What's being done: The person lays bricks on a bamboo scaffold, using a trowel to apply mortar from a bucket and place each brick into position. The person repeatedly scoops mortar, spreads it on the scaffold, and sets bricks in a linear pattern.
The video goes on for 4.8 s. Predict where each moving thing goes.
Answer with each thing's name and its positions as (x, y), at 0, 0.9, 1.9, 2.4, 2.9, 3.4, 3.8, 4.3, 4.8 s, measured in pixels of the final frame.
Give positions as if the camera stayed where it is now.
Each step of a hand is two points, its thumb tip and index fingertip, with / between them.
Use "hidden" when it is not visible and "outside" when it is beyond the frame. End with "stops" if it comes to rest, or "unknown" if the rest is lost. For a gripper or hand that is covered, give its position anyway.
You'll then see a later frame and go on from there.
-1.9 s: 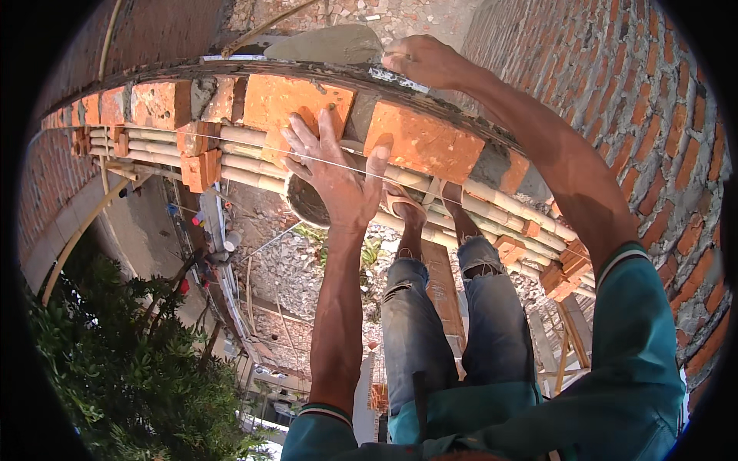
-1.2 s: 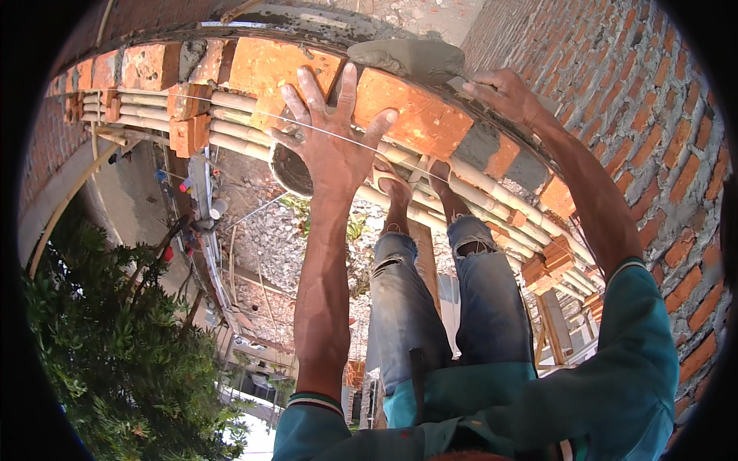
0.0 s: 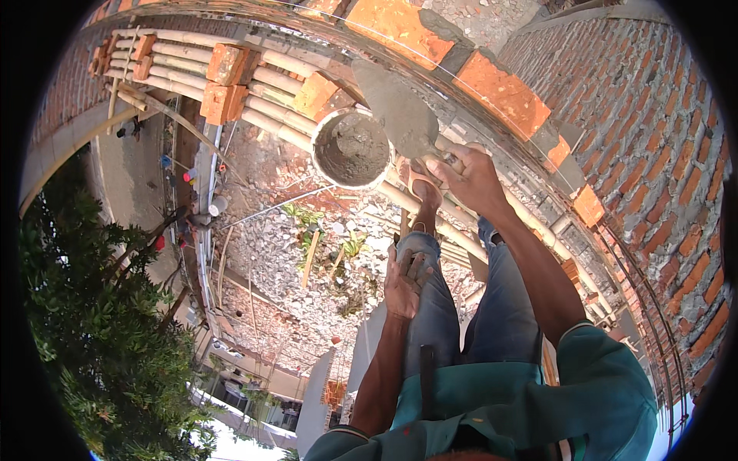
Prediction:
steel trowel with wooden handle: (406, 121) (508, 164) (583, 130) (558, 111) (579, 110) (426, 4) outside outside outside
left hand: (389, 260)/(392, 245) (412, 268)/(419, 248) (473, 223)/(469, 200) (509, 154)/(496, 138) (409, 135)/(404, 114) (304, 26)/(321, 17) (313, 28)/(330, 29) (312, 35)/(340, 32) (323, 28)/(342, 22)
right hand: (434, 161)/(441, 154) (522, 191)/(524, 188) (605, 129)/(612, 127) (575, 108)/(588, 94) (620, 128)/(628, 135) (453, 43)/(476, 40) (496, 6)/outside outside outside

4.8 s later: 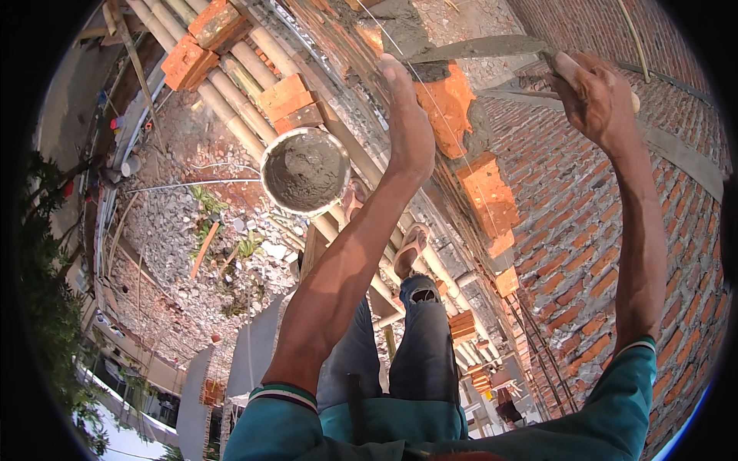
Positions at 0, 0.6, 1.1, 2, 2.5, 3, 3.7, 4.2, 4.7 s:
steel trowel with wooden handle: (513, 46) (544, 77) (420, 152) (492, 196) (529, 223) (438, 239) (320, 158) (322, 179) (347, 190)
white mortar bucket: (304, 171) (304, 171) (304, 171) (304, 171) (304, 171) (304, 171) (308, 173) (317, 186) (331, 192)
left hand: (384, 66)/(385, 56) (300, 91)/(322, 62) (288, 261)/(309, 238) (319, 308)/(333, 284) (332, 318)/(343, 293) (324, 315)/(334, 293) (278, 205)/(285, 196) (277, 173)/(279, 171) (290, 182)/(289, 180)
right hand: (559, 76)/(558, 60) (579, 146)/(589, 142) (400, 195)/(402, 204) (475, 305)/(479, 314) (520, 266)/(524, 262) (458, 282)/(462, 263) (336, 159)/(340, 155) (334, 197)/(339, 197) (371, 197)/(371, 194)

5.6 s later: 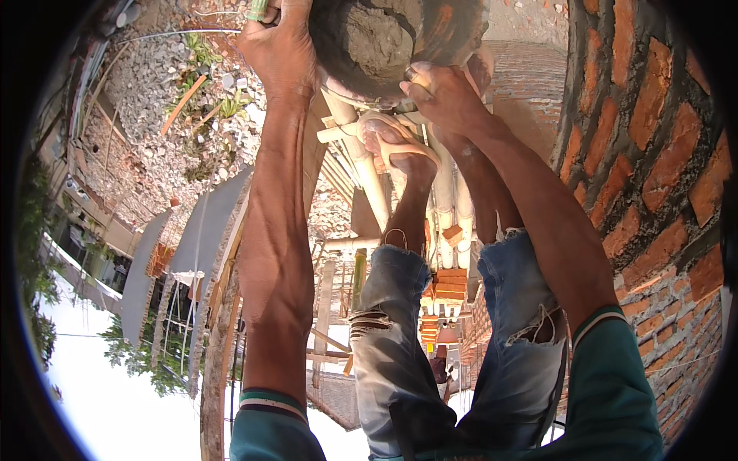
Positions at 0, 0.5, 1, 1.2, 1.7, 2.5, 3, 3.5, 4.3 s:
steel trowel with wooden handle: (390, 52) (369, 63) hidden hidden hidden hidden hidden hidden hidden
white mortar bucket: (392, 37) (346, 28) (327, 19) stops
left hand: outside (238, 48)/(244, 56) outside unknown
right hand: (409, 88)/(415, 72) (417, 109)/(421, 106) (654, 426)/(659, 369) unknown

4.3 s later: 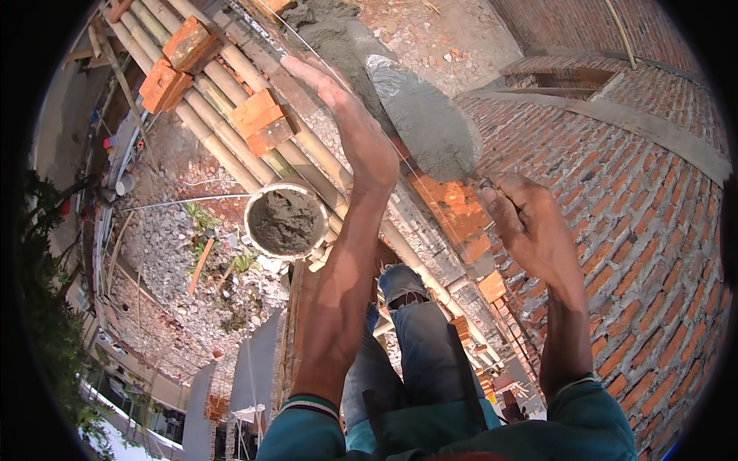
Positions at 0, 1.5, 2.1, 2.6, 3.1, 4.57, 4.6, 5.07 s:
steel trowel with wooden handle: (441, 136) (484, 173) (378, 116) (386, 211) (302, 211) (322, 234) stops
white mortar bucket: (285, 221) (285, 221) (285, 221) (285, 221) (297, 223) (318, 231) (318, 230) (289, 225)
left hand: (327, 90)/(285, 62) (316, 336)/(330, 313) (323, 335)/(336, 313) (278, 303)/(282, 291) (254, 225)/(257, 217) (279, 240)/(283, 238) (277, 240)/(282, 237) (253, 242)/(252, 243)
right hand: (488, 190)/(487, 190) (528, 200)/(526, 214) (357, 163)/(362, 169) (398, 257)/(405, 252) (318, 222)/(321, 216) (330, 252)/(340, 256) (330, 252)/(340, 257) (347, 260)/(358, 267)

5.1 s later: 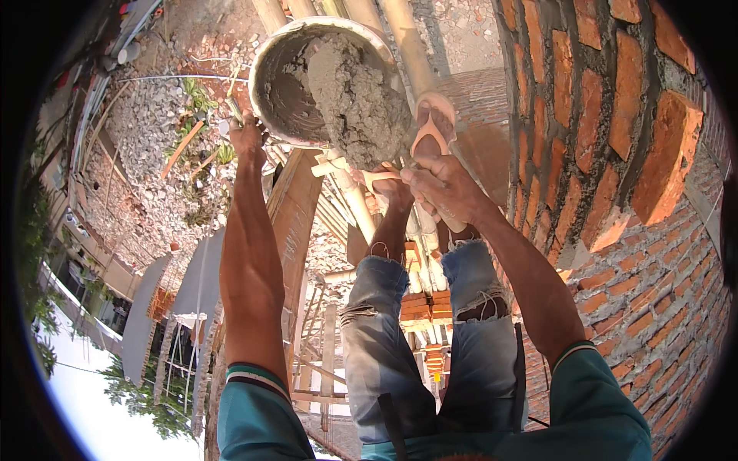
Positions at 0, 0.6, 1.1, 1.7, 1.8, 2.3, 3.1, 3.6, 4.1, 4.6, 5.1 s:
steel trowel with wooden handle: (375, 121) hidden (709, 232) (673, 243) (667, 267) hidden (696, 243) (622, 205) (583, 116) (602, 147) (568, 269)
left hand: (246, 110)/(245, 113) (674, 84)/(602, 0) (648, 73)/(604, 8) (668, 109)/(600, 39) (661, 107)/(590, 42) (523, 250)/(466, 135) (319, 289)/(351, 259) (317, 287)/(348, 258) (323, 286)/(353, 259) (322, 282)/(354, 254) (297, 267)/(331, 238)
right hand: (403, 172)/(413, 191) (672, 337)/(655, 336) (680, 287)/(654, 292) (655, 300)/(637, 292) (655, 315)/(633, 315) (718, 171)/(699, 188) (620, 284)/(605, 283) (560, 217)/(545, 225) (519, 146)/(515, 158) (542, 188)/(539, 193) (521, 308)/(526, 308)

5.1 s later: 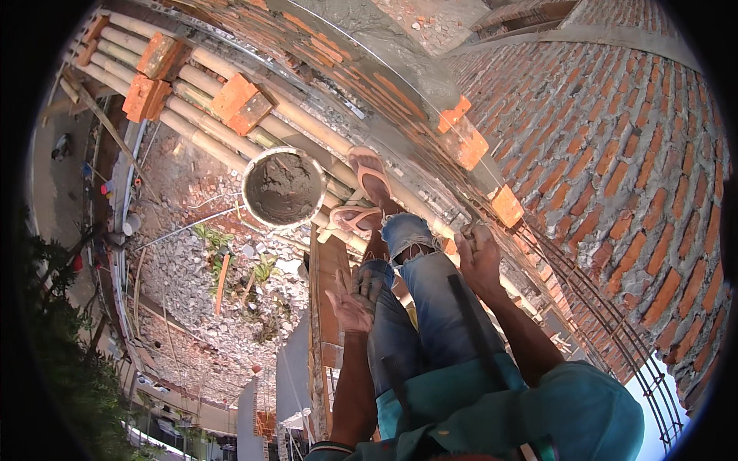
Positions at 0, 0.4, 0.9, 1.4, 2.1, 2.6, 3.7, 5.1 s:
steel trowel with wooden handle: (455, 190) (469, 171) (299, 186) (283, 162) (294, 169) stops
orange brick: (241, 104) (241, 104) (241, 104) (241, 104) (265, 110) (255, 113) outside (321, 15)
orange brick with dark stain: (250, 114) (250, 114) (250, 114) (257, 112) (264, 121) (256, 132) (301, 297) (295, 323)
left hand: (324, 291)/(339, 268) (311, 290)/(325, 267) (197, 204)/(199, 198) (274, 123)/(249, 97) (244, 124)/(260, 124) (237, 148)/(247, 128) (273, 293)/(296, 262) (273, 318)/(287, 287)
right hand: (459, 235)/(468, 233) (467, 219)/(473, 218) (322, 220)/(331, 205) (303, 166)/(311, 159) (271, 113)/(290, 99) (265, 132)/(267, 104) (294, 30)/outside (473, 344)/(460, 294)

